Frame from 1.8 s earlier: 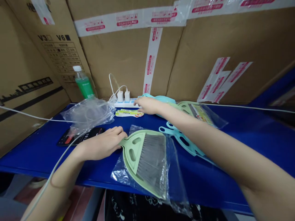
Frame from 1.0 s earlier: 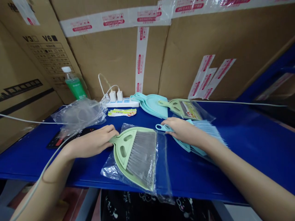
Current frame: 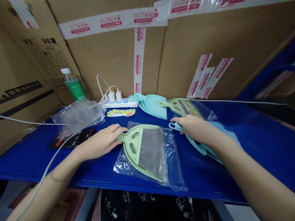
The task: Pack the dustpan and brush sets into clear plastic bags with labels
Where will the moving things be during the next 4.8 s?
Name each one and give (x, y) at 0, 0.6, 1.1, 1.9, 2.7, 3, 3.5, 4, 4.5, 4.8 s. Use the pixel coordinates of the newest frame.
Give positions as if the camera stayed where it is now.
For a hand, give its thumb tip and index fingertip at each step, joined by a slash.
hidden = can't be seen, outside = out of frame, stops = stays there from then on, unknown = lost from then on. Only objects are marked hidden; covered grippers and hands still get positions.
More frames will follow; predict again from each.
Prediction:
green dustpan: (141, 151) (143, 149) (143, 147) (144, 144) (141, 134) (141, 130) (143, 125) (145, 124) (143, 133) (142, 133)
green brush with grey bristles: (140, 146) (141, 144) (142, 143) (142, 141) (139, 132) (138, 128) (143, 122) (144, 121) (141, 132) (139, 133)
clear plastic bag: (152, 155) (154, 152) (155, 151) (155, 147) (149, 137) (149, 132) (127, 127) (92, 101) (82, 111) (80, 111)
stack of light blue brushes: (207, 139) (210, 142) (205, 135) (204, 132) stops
left hand: (122, 140)/(129, 132) (123, 140)/(130, 132) (124, 139)/(130, 132) (122, 141)/(140, 138) (116, 133)/(136, 130) (127, 140)/(133, 140) (114, 128)/(112, 135) (85, 114)/(89, 122) (83, 123)/(90, 123) (92, 124)/(96, 121)
right hand: (184, 130)/(170, 123) (187, 131)/(173, 128) (182, 127)/(169, 121) (170, 139)/(169, 142) (149, 130)/(152, 125) (149, 129)/(149, 121) (156, 121)/(152, 113) (157, 120)/(153, 112) (153, 128)/(148, 120) (153, 126)/(149, 117)

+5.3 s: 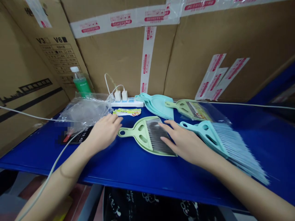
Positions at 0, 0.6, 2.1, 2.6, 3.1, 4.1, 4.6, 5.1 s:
green dustpan: (149, 135) (145, 132) (154, 124) (153, 112) (156, 101) (163, 101) (167, 104) (165, 100)
green brush with grey bristles: (148, 134) (145, 130) (155, 129) (190, 111) (221, 124) (231, 138) stops
green dustpan: (190, 109) (190, 109) (190, 109) (190, 109) (190, 109) (197, 107) (194, 108) hidden
colourful paper label: (200, 111) (200, 111) (200, 111) (200, 111) (200, 111) (205, 107) (201, 110) hidden
left hand: (119, 124)/(120, 122) (97, 112)/(94, 116) (138, 139)/(137, 133) (136, 121)/(134, 117) (141, 97)/(141, 98) (150, 90)/(151, 93) (155, 95)/(159, 95) (177, 103)/(180, 102)
right hand: (162, 135)/(155, 125) (145, 154)/(139, 145) (148, 150)/(137, 141) (176, 130)/(160, 116) (209, 131)/(195, 123) (204, 114)/(197, 111) (208, 113)/(205, 109) unknown

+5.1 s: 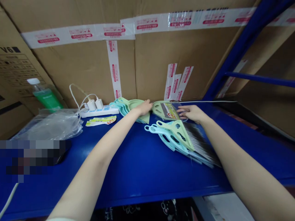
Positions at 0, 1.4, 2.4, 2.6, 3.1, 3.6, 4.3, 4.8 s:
green dustpan: (137, 107) (132, 112) stops
green dustpan: hidden (115, 139) (109, 148) (109, 148) (108, 149) (108, 149) (105, 150) (104, 151)
green brush with grey bristles: hidden (117, 137) (113, 145) (114, 145) (113, 146) (113, 146) stops
clear plastic bag: hidden (127, 140) (120, 150) (120, 149) (120, 150) (119, 150) (118, 150) (114, 152)
colourful paper label: hidden (128, 137) (121, 147) (121, 146) (120, 147) stops
left hand: (147, 108)/(151, 107) (98, 139)/(109, 126) (96, 154)/(112, 145) (102, 161)/(116, 155) (103, 160)/(106, 163) (104, 158)/(103, 164) (104, 158)/(102, 166) (105, 161)/(101, 160)

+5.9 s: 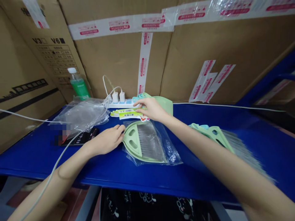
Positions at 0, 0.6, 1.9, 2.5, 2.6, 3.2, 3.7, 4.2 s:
green dustpan: (142, 142) (141, 143) (142, 134) (144, 129) (143, 130) (144, 130) (148, 127) (148, 126)
green brush with grey bristles: (139, 140) (138, 141) (139, 132) (143, 126) (142, 128) (142, 126) (146, 124) (146, 123)
clear plastic bag: (152, 144) (150, 145) (153, 137) (153, 132) (151, 134) (139, 130) (131, 124) (92, 107)
colourful paper label: (131, 114) (124, 113) stops
left hand: (124, 134)/(123, 138) (123, 134)/(121, 138) (128, 127)/(127, 123) (135, 143)/(138, 145) (134, 140)/(134, 143) (121, 125)/(124, 129) (121, 126)/(122, 133) (87, 112)/(94, 119)
right hand: (137, 110)/(132, 107) (132, 112)/(129, 110) (151, 130)/(157, 111) (155, 124)/(165, 108) (154, 126)/(164, 110) (154, 125)/(163, 109) (157, 123)/(167, 106) (158, 122)/(168, 106)

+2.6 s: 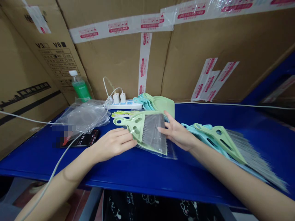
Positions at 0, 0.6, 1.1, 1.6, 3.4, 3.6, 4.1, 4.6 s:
green dustpan: (144, 131) (145, 131) (149, 127) (149, 127) (146, 139) (144, 137) (147, 133) (147, 131)
green brush with grey bristles: (143, 128) (143, 127) (147, 124) (147, 124) (144, 136) (143, 134) (148, 136) (157, 139)
clear plastic bag: (151, 135) (140, 131) (131, 125) (93, 109) (87, 116) (86, 116) stops
left hand: (134, 141)/(135, 144) (121, 126)/(125, 130) (122, 127)/(123, 134) (88, 114)/(95, 120) (105, 119)/(103, 115) (102, 118)/(100, 117) (133, 142)/(133, 136) (132, 137)/(133, 133)
right hand: (155, 127)/(165, 110) (155, 126)/(164, 109) (158, 123)/(168, 106) (159, 122)/(169, 106) (144, 142)/(141, 138) (135, 152)/(141, 149) (140, 149)/(147, 151) (147, 146)/(153, 148)

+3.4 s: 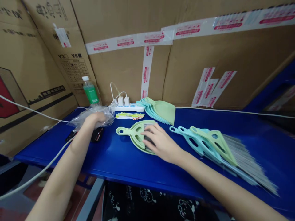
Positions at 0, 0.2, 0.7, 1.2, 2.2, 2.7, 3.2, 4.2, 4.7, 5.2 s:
green brush with grey bristles: (224, 145) (224, 145) (224, 145) (224, 145) (224, 145) (221, 141) (221, 141) (205, 135) (198, 132) (194, 131)
green dustpan: (145, 137) (143, 135) (146, 132) (147, 130) (168, 108) (168, 110) (167, 110) (169, 107) stops
green brush with grey bristles: (143, 134) (143, 133) (147, 135) (154, 137) (222, 135) (223, 137) (223, 137) (208, 130) (201, 127) (197, 127)
stack of light blue brushes: (205, 145) (205, 145) (205, 145) (205, 145) (205, 145) (207, 141) (206, 142) (198, 139) (193, 138) (189, 137)
left hand: (110, 119)/(108, 115) (108, 118)/(106, 116) (133, 140)/(134, 134) (133, 135)/(134, 132) (155, 104)/(156, 102) (151, 101)/(160, 101) (151, 100)/(159, 101) (181, 131)/(179, 128) (177, 128)/(178, 128) (173, 130)/(177, 123)
right hand: (143, 140)/(141, 137) (135, 148)/(140, 146) (140, 146)/(145, 148) (145, 142)/(150, 144) (212, 142)/(216, 148) (210, 147)/(221, 149) (209, 147)/(213, 142) (199, 140)/(204, 141) (188, 136)/(195, 136) (190, 134)/(192, 135)

